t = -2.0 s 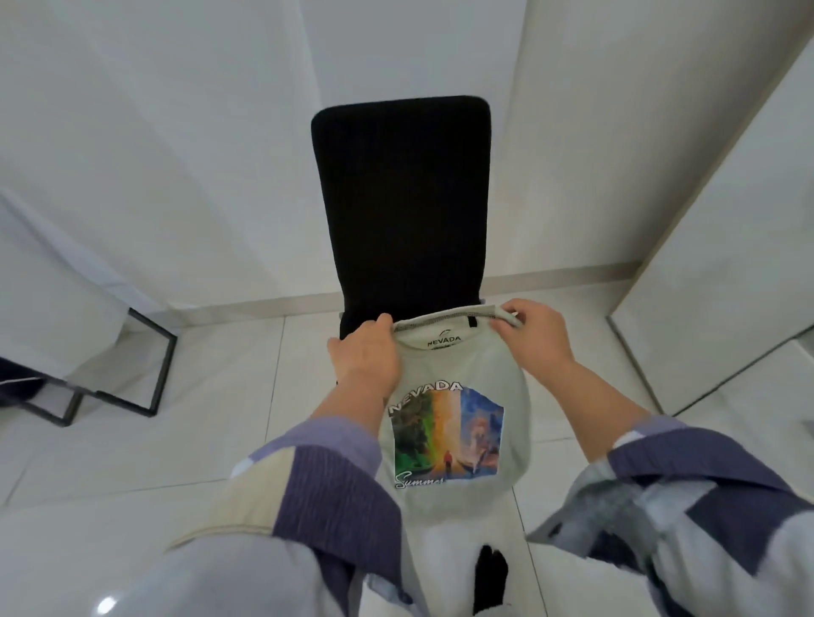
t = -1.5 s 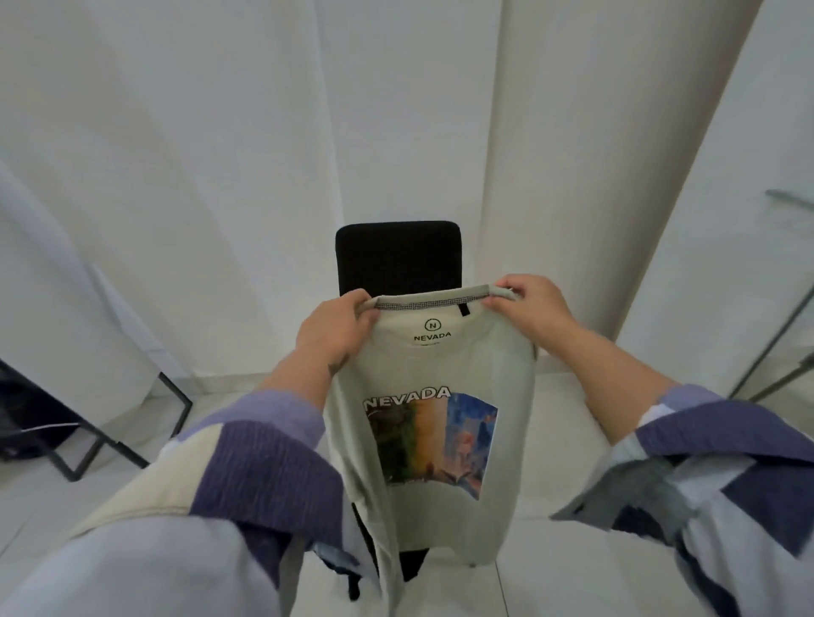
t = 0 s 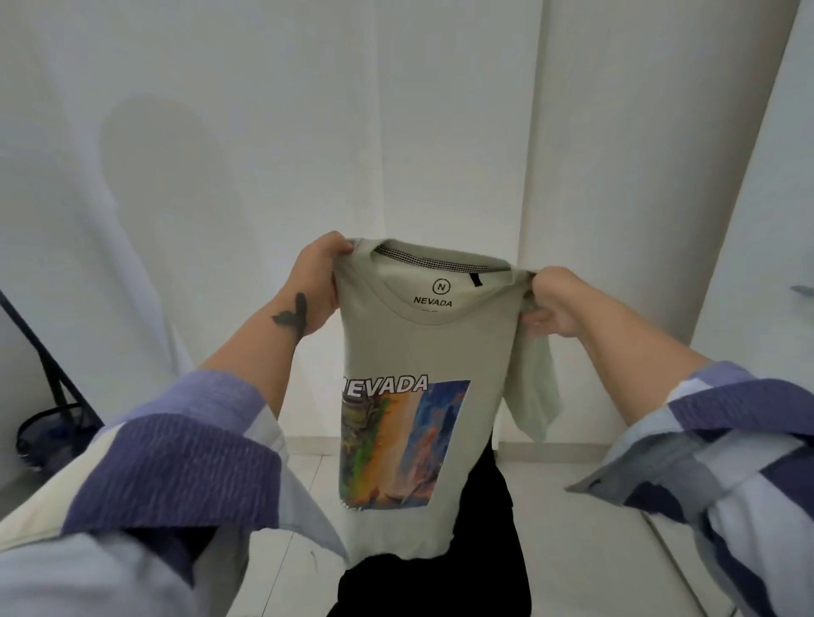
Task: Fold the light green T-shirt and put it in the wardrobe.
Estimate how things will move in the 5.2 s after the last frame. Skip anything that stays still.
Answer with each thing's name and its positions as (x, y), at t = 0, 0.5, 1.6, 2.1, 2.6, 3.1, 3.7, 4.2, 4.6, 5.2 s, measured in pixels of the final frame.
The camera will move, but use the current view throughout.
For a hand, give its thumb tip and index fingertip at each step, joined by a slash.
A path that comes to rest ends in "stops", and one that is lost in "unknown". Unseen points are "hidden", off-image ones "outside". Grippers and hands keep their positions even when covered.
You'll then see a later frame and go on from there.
light green T-shirt: (426, 394) (434, 416) (414, 461) (408, 553) (407, 531) (415, 535) (408, 530) (413, 503) (430, 406) (739, 374)
left hand: (354, 250)/(368, 255) (361, 285)/(375, 279) (378, 413)/(382, 406) (369, 526)/(370, 521) (374, 472)/(374, 475) (373, 473)/(373, 481) (379, 466)/(378, 472) (388, 473)/(386, 490) (383, 424)/(375, 438) (581, 327)/(592, 347)
right hand: (535, 292)/(511, 294) (502, 259)/(480, 259) (463, 414)/(448, 420) (455, 507)/(440, 519) (444, 470)/(435, 476) (446, 469)/(451, 477) (384, 486)/(389, 478) (392, 455)/(396, 461) (416, 356)/(419, 361) outside

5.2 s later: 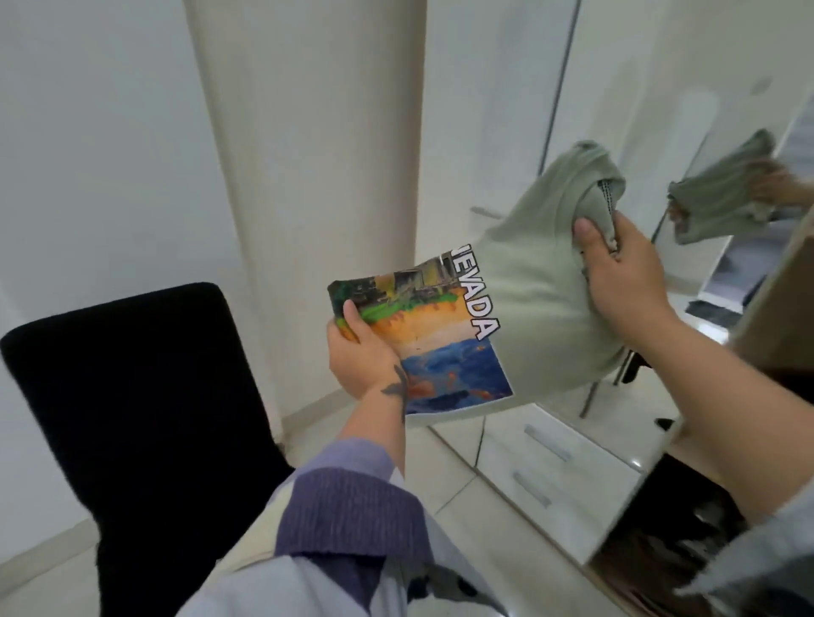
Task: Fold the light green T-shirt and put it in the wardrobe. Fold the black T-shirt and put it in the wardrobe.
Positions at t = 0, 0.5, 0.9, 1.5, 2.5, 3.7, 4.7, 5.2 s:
light green T-shirt: (496, 318) outside outside outside outside hidden hidden hidden
black printed T-shirt: (244, 579) (244, 579) (244, 579) (244, 579) (244, 579) (244, 579) (244, 579) (226, 523)
left hand: (338, 305)/(356, 323) (698, 319)/(697, 340) (776, 356)/(765, 364) (749, 407)/(738, 412) (781, 468)/(765, 445) (313, 518)/(289, 496) (202, 507)/(184, 488) (169, 499)/(164, 499)
right hand: (583, 215)/(576, 212) outside outside outside outside (376, 489)/(365, 463) (275, 480)/(268, 458) (271, 464)/(262, 463)

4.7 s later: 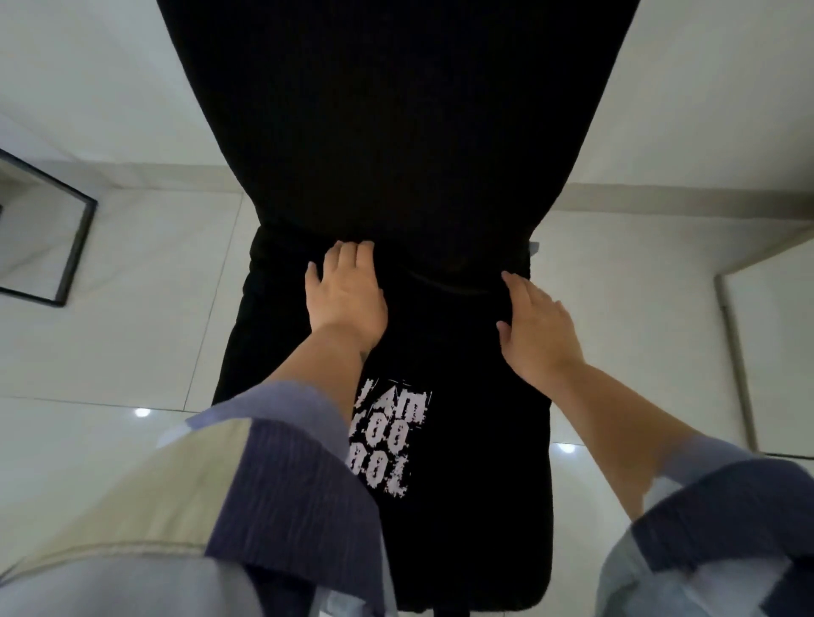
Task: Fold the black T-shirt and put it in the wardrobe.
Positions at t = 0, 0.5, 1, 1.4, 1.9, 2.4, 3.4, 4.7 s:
black printed T-shirt: (401, 433) (393, 435) hidden hidden hidden hidden hidden outside
left hand: (377, 285)/(365, 234) (327, 255)/(324, 244) unknown
right hand: (500, 320)/(508, 270) (515, 304)/(499, 287) unknown

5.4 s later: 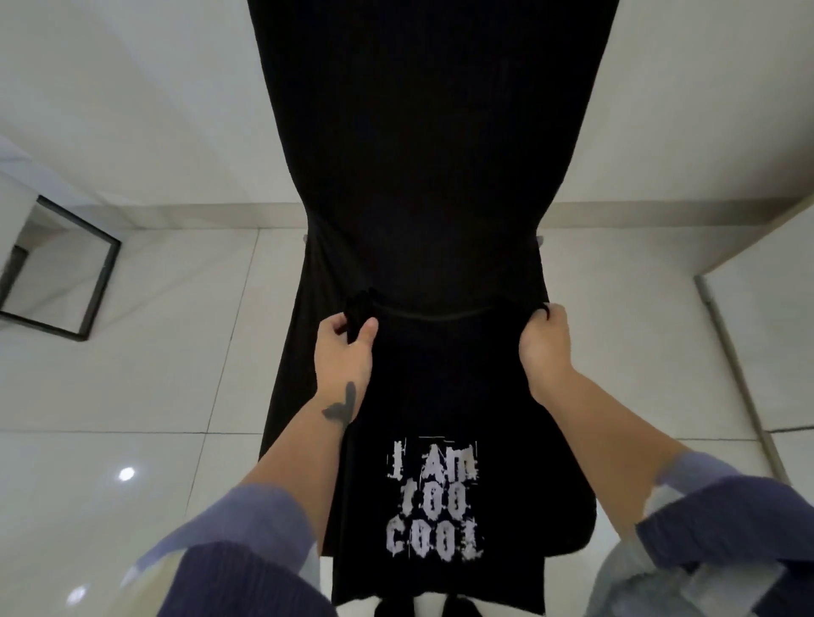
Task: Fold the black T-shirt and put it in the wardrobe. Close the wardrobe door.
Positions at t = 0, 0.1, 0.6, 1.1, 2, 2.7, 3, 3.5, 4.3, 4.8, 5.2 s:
left hand: (372, 317)/(348, 311) (363, 315)/(343, 306) (363, 310)/(346, 304) (392, 330)/(354, 306) unknown
right hand: (542, 312)/(534, 306) (540, 309)/(535, 306) (408, 334)/(417, 300) (398, 327)/(412, 327) unknown

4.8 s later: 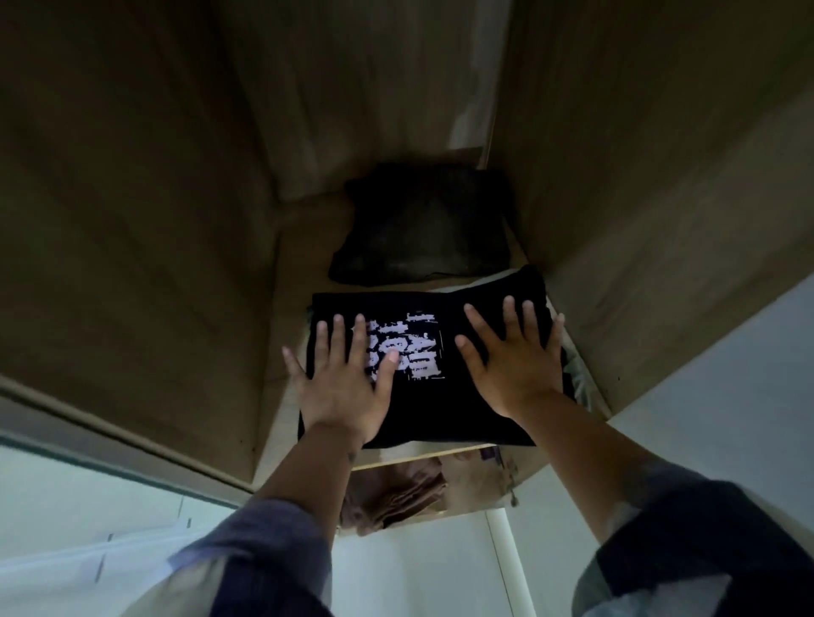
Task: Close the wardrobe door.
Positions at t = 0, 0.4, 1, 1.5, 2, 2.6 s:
black printed T-shirt: (430, 366) (489, 397) (489, 397) (489, 397) (489, 397) hidden
left hand: (390, 351)/(358, 311) (378, 434)/(315, 327) unknown
right hand: (464, 338)/(471, 299) (531, 408)/(538, 315) unknown

